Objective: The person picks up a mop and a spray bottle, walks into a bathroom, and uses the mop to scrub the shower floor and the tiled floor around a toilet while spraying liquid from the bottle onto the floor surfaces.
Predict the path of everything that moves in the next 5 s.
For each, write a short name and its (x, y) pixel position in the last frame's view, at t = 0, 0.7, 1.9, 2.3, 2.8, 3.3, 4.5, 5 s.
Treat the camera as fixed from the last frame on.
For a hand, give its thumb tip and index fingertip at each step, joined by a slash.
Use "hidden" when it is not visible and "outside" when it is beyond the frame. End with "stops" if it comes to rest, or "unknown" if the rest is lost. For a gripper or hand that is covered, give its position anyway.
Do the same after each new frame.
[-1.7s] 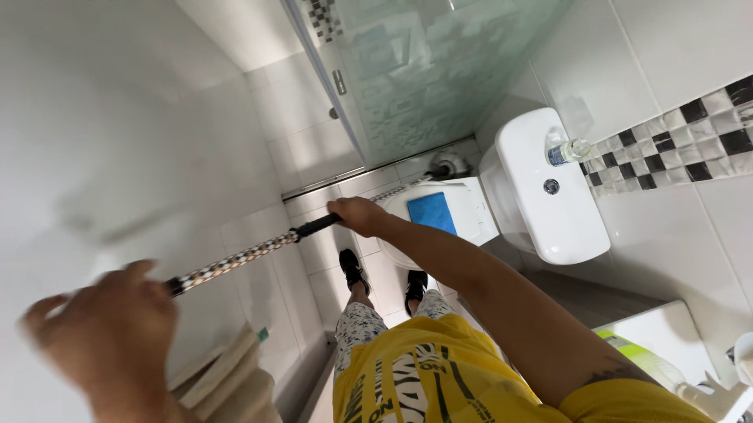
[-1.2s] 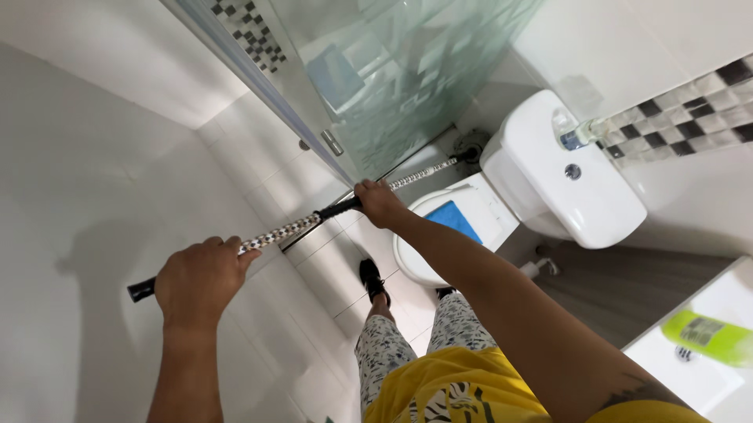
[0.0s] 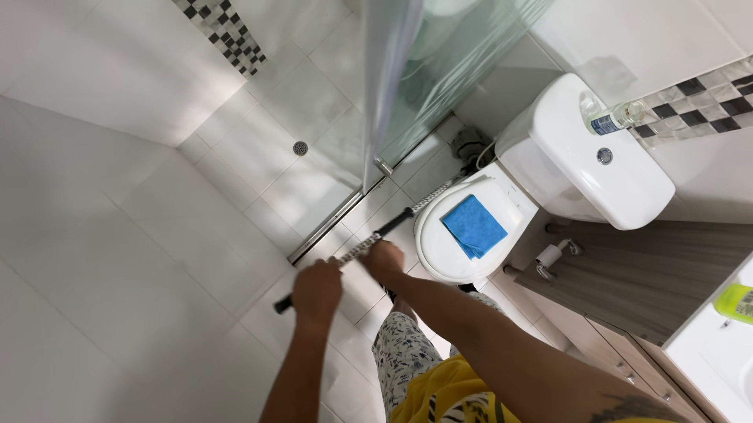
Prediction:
mop with patterned handle and round gray head: (400, 219) (404, 222) (391, 230) (399, 236) (400, 240) (421, 201) (400, 216) (407, 231)
left hand: (338, 268)/(329, 268) (382, 244)/(376, 244) (372, 260)/(365, 261) (382, 276)/(374, 280) (379, 288)/(371, 292) (401, 241)/(393, 244) (384, 251)/(367, 255) (385, 274)/(372, 274)
right hand: (358, 258)/(364, 252) (391, 241)/(394, 230) (377, 254)/(380, 244) (384, 268)/(387, 258) (381, 273)/(382, 263) (399, 231)/(399, 222) (374, 250)/(378, 242) (388, 270)/(383, 263)

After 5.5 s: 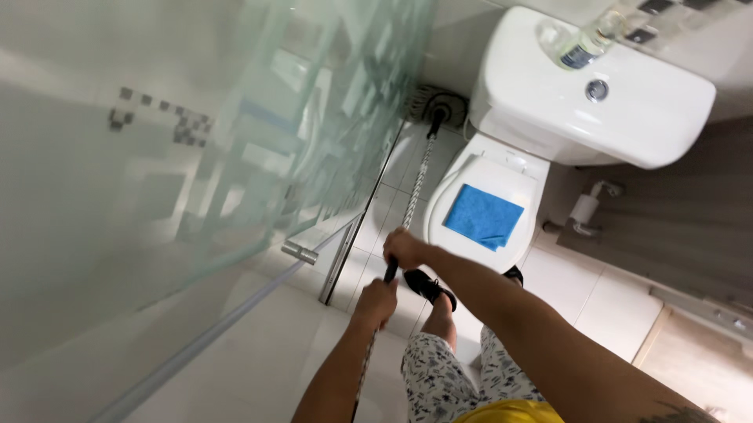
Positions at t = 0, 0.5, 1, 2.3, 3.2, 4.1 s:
mop with patterned handle and round gray head: (404, 233) (406, 237) (371, 281) (397, 281) (385, 318) (396, 316)
left hand: (395, 287)/(389, 310) (394, 288)/(386, 309) (347, 341)/(329, 343) (387, 346)/(377, 355) (380, 390)/(367, 398) (389, 411)/(395, 373)
right hand: (394, 273)/(389, 276) (395, 271)/(388, 273) (354, 317)/(347, 320) (385, 319)/(383, 322) (377, 353)/(373, 359) (391, 320)/(382, 320)

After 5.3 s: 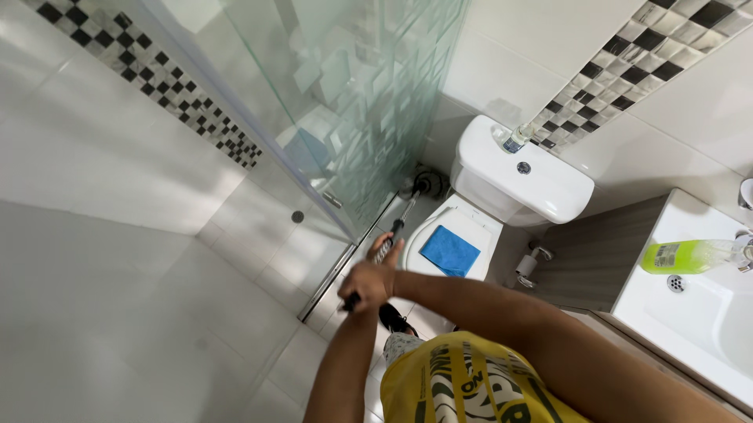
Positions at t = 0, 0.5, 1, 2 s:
mop with patterned handle and round gray head: (394, 231) (423, 238) (413, 281) (421, 243)
left hand: (393, 245)/(391, 238) (416, 258)/(406, 246) (404, 290)/(402, 282) (436, 259)/(424, 240)
right hand: (343, 314)/(359, 301) (379, 328)/(399, 311) (387, 393)/(394, 356) (407, 325)/(412, 312)

